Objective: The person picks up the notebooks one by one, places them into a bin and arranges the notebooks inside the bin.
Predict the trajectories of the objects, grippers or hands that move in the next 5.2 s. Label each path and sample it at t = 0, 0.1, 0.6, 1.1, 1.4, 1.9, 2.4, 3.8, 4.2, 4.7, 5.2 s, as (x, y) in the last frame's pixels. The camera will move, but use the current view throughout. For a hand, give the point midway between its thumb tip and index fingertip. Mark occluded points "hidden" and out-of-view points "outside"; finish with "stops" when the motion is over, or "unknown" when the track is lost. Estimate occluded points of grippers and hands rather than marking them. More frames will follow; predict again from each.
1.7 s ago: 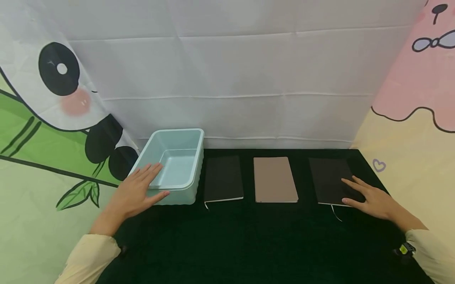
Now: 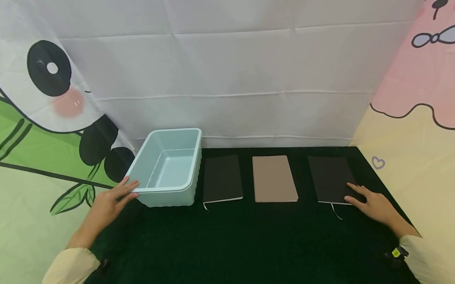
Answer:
black notebook with ribbon: (332, 178) (332, 178) (332, 178) (332, 178) (332, 178) (332, 179) (333, 180) (322, 161) (306, 153) (276, 143) (243, 132)
right hand: (339, 191) (340, 191) (339, 192) (341, 191) (341, 191) (343, 190) (341, 192) (332, 171) (316, 162) (285, 151) (252, 141)

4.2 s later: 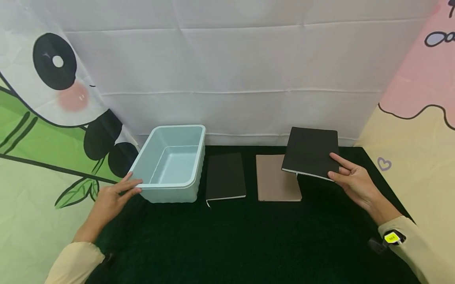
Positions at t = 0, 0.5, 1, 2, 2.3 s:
black notebook with ribbon: (311, 152) (281, 141) (248, 130) (187, 137) (180, 144)
right hand: (322, 162) (291, 150) (257, 139) (190, 144) (181, 149)

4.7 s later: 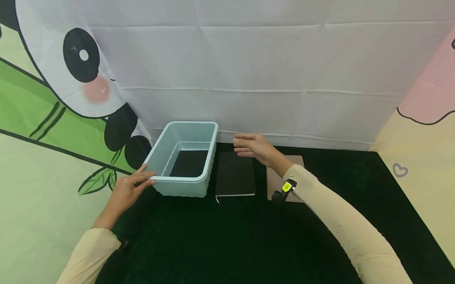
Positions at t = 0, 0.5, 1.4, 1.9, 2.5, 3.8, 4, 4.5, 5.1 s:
right hand: (229, 139) (270, 146) (289, 179) (293, 185) (291, 189) (291, 188) (289, 188) (291, 185) (290, 177)

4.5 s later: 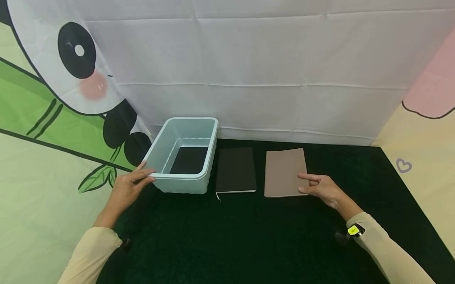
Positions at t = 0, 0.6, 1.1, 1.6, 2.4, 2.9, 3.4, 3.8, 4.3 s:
tan notebook: (287, 173) (283, 168) (275, 159) (260, 145) (220, 134) (202, 134) (192, 142) (188, 148) (187, 154)
right hand: (292, 181) (290, 173) (283, 164) (270, 150) (227, 137) (207, 137) (192, 141) (186, 144) (181, 148)

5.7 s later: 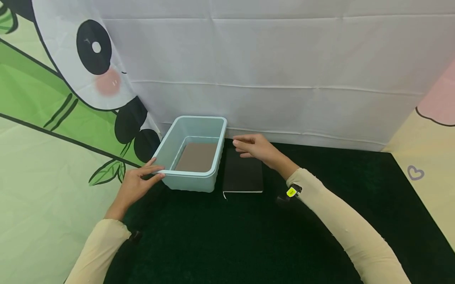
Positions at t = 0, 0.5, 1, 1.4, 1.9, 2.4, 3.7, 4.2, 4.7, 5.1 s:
right hand: (228, 141) (251, 159) (252, 169) (249, 175) (248, 182) (247, 183) (250, 181) stops

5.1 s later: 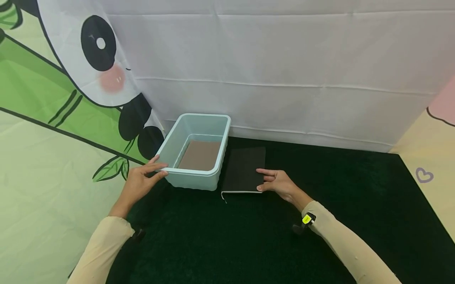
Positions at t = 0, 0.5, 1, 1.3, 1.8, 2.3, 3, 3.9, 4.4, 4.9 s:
black notebook with ribbon: (245, 169) (251, 167) (264, 157) (267, 151) (260, 139) (237, 129) (215, 131) (201, 140) (198, 145) (199, 150)
right hand: (251, 178) (260, 176) (274, 167) (278, 161) (273, 148) (250, 136) (225, 135) (203, 141) (197, 144) (196, 147)

